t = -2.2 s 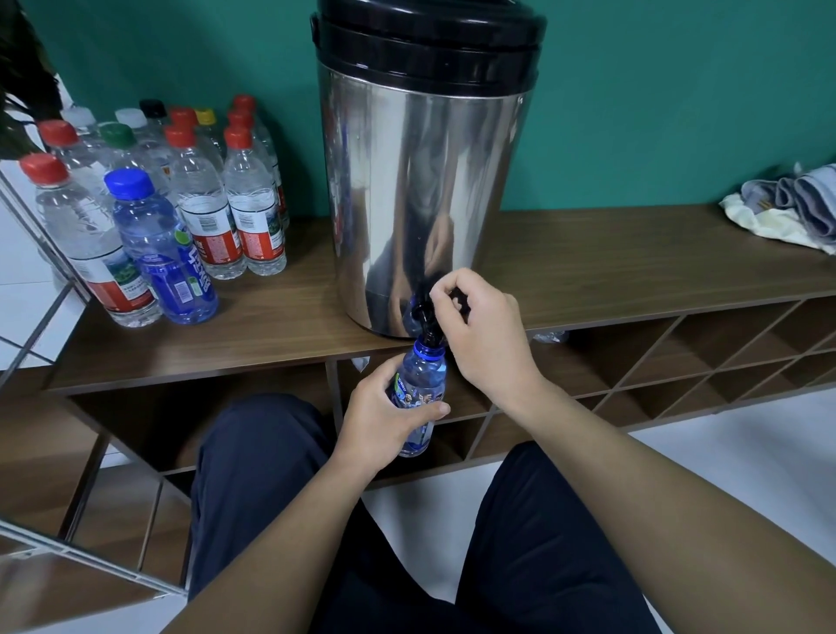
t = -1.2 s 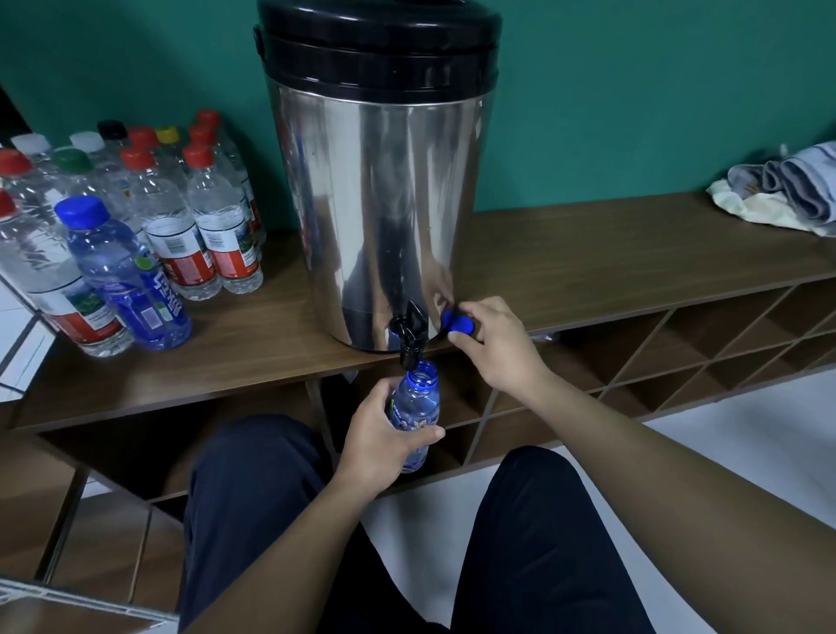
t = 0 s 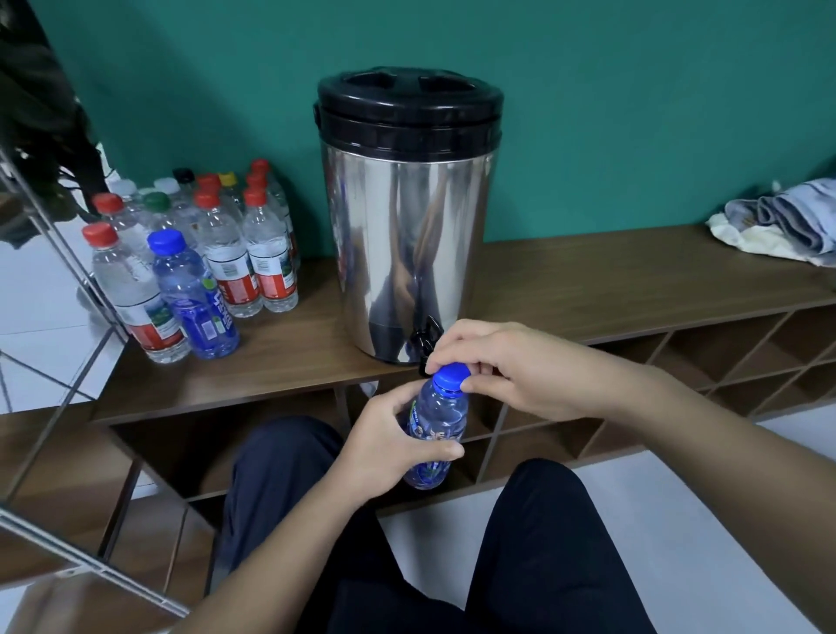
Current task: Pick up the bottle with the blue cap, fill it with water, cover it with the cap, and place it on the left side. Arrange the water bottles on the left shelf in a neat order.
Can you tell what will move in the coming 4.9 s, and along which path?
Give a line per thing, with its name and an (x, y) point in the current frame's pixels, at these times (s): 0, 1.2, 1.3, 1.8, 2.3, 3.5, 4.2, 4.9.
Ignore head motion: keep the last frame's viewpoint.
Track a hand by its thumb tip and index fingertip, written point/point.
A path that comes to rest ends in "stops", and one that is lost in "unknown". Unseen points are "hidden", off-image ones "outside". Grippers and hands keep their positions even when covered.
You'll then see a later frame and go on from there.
blue bottle with picture label: (435, 431) (279, 338) (272, 336) (261, 328) (256, 308) (262, 299) (274, 297) (279, 293)
blue bottle cap: (451, 378) (263, 268) (257, 266) (226, 260) (234, 251) (243, 242) (257, 243) (262, 244)
blue-capped bottle with blue label: (195, 298) (195, 298) (195, 298) (195, 298) (195, 298) (216, 305) (228, 310) (232, 318)
left hand: (457, 452)/(448, 398) (303, 348)/(286, 297) (297, 345)/(280, 293) (275, 331)/(260, 293) (284, 308)/(249, 274) (223, 254)/(193, 234) (242, 327)/(213, 290) (243, 314)/(205, 288)
right hand: (465, 383)/(435, 378) (275, 281)/(266, 270) (264, 281)/(276, 271) (228, 268)/(237, 275) (229, 266)/(241, 248) (234, 280)/(246, 256) (260, 314)/(270, 271) (258, 310)/(286, 270)

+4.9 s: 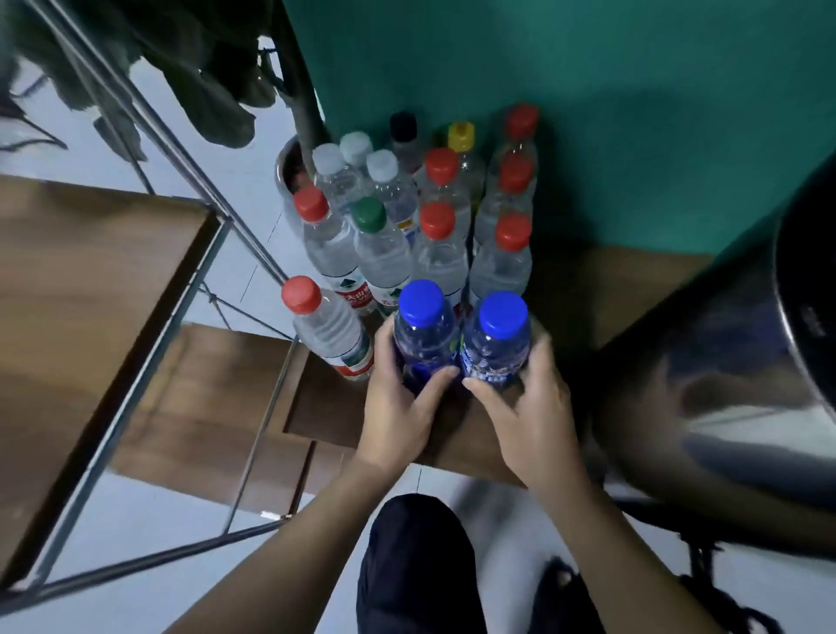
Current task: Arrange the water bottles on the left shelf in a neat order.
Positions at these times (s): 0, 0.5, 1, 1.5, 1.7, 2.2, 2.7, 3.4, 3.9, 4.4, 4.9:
blue bottle with picture label: (495, 350) (505, 322) hidden hidden hidden hidden hidden hidden hidden hidden hidden
blue bottle cap: (502, 315) (552, 181) hidden hidden hidden hidden hidden hidden hidden hidden hidden
blue-capped bottle with blue label: (426, 340) (342, 286) hidden hidden hidden hidden hidden hidden hidden hidden hidden
left hand: (445, 367)/(406, 316) (402, 372)/(312, 261) unknown
right hand: (466, 379)/(514, 321) (438, 408)/(548, 235) unknown

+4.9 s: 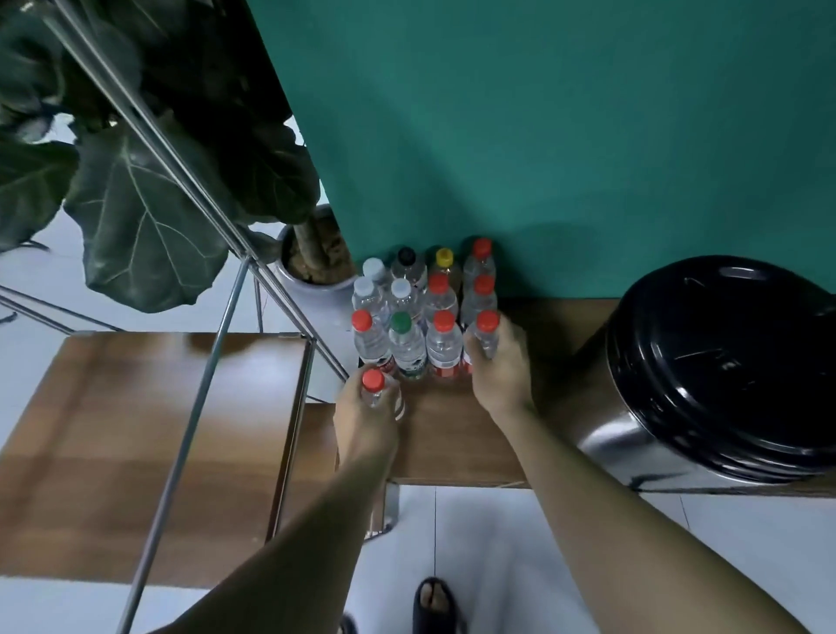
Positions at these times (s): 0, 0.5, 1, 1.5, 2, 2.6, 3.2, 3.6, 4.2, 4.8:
red-capped water bottle with red and white label: (381, 396) (391, 391) (419, 349) hidden hidden hidden hidden hidden hidden hidden
red-capped water bottle with red and white label: (483, 340) (490, 367) (520, 359) hidden hidden hidden hidden hidden hidden hidden
left hand: (393, 380)/(390, 375) (399, 372)/(398, 375) (421, 265)/(421, 297) unknown
right hand: (461, 317)/(470, 320) (483, 354)/(484, 348) (522, 308)/(516, 295) unknown

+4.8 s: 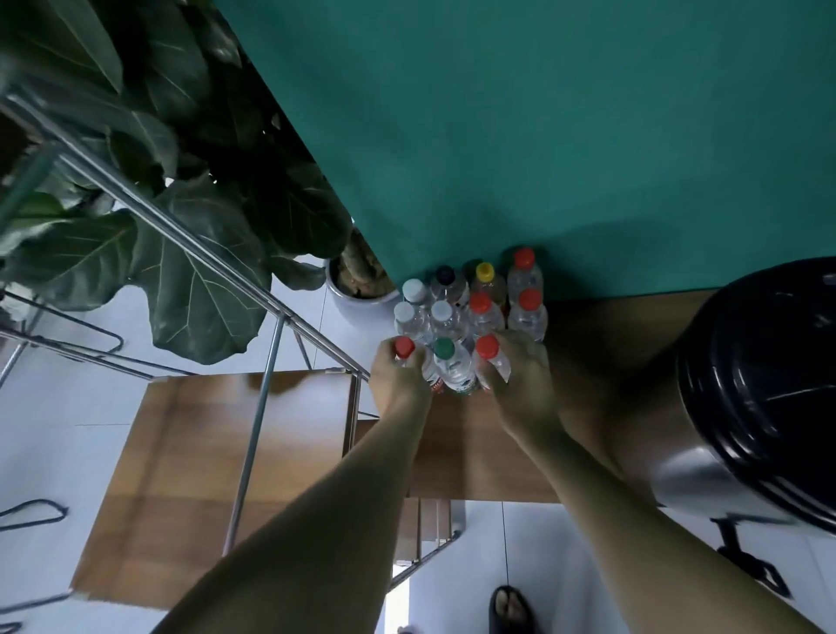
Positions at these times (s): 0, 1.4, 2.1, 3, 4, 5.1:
red-capped water bottle with red and white label: (528, 316) (528, 316) (528, 316) (528, 316) (528, 316) (529, 335)

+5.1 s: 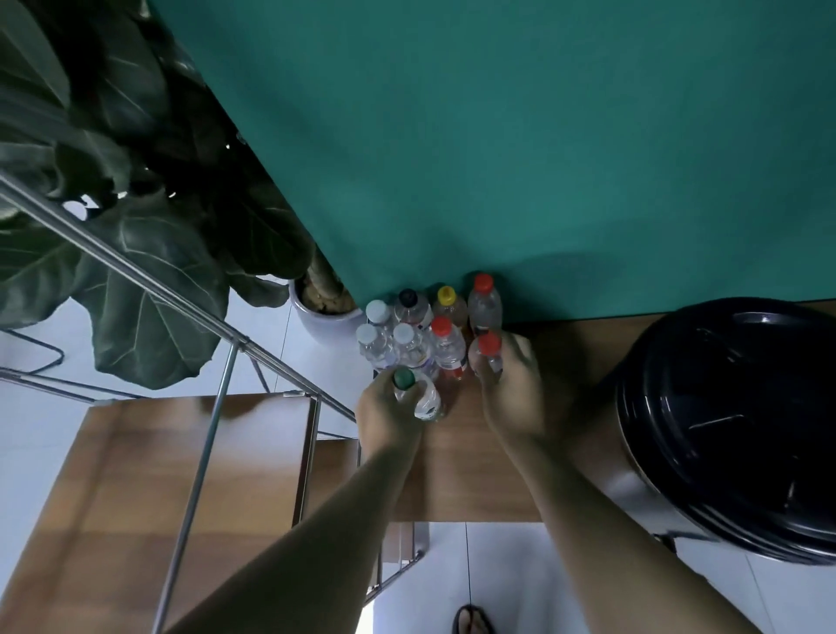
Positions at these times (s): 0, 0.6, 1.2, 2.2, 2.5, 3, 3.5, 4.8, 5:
red-capped water bottle with red and white label: (487, 357) (486, 433) hidden hidden hidden hidden hidden hidden hidden
white-capped clear water bottle: (376, 349) (376, 349) (376, 349) (376, 349) (376, 349) (376, 349) (376, 349) (378, 392) (383, 431)
red-capped water bottle with red and white label: (448, 346) (448, 346) (448, 346) (448, 346) (448, 346) (448, 346) (448, 346) (453, 392) (448, 454)
left hand: (418, 384)/(417, 379) (401, 384)/(397, 370) unknown
right hand: (469, 341)/(475, 329) (472, 416)/(473, 396) unknown

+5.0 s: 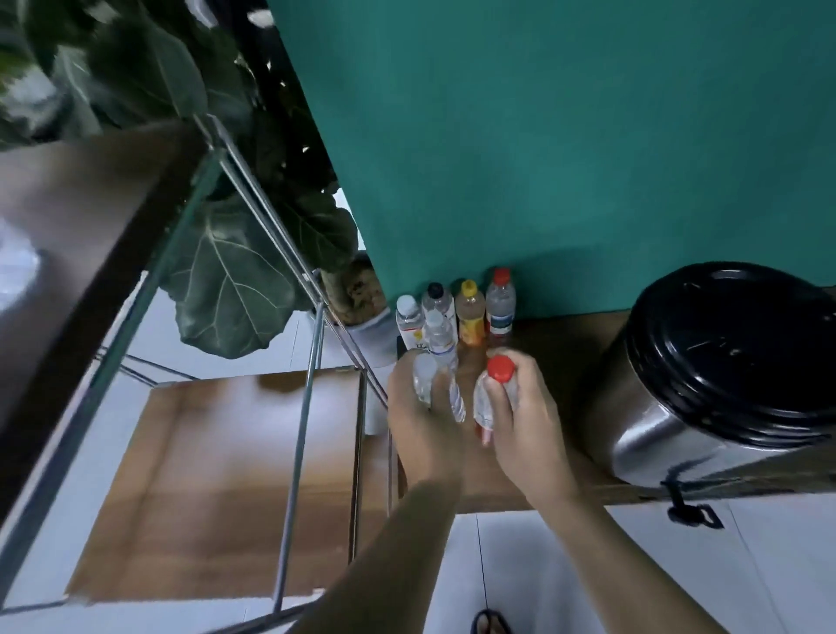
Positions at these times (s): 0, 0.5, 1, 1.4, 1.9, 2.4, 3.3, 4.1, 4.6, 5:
white-capped clear water bottle: (436, 384) (400, 621) outside outside (38, 495) (9, 507) (55, 574) hidden hidden hidden
red-capped water bottle with red and white label: (495, 396) (511, 608) outside (124, 542) (169, 449) (167, 446) (181, 472) stops
white-capped clear water bottle: (440, 337) (440, 337) (440, 337) (440, 337) (440, 337) (440, 337) (440, 337) (440, 337) (441, 341) (465, 388)
red-capped bottle with dark label: (500, 302) (500, 302) (500, 302) (500, 302) (500, 302) (500, 302) (500, 302) (500, 302) (508, 309) (516, 373)
left hand: (440, 374)/(433, 364) (439, 588)/(439, 577) outside outside outside/(3, 437) outside (498, 596)/(517, 611) (459, 333)/(429, 326) (450, 322)/(443, 315) (467, 366)/(471, 361)
right hand: (490, 380)/(491, 361) (482, 633)/(484, 604) outside outside (36, 459)/(43, 462) (10, 478)/(19, 440) (543, 612)/(519, 586) (499, 316)/(516, 286) (501, 282)/(503, 284) (514, 357)/(512, 361)

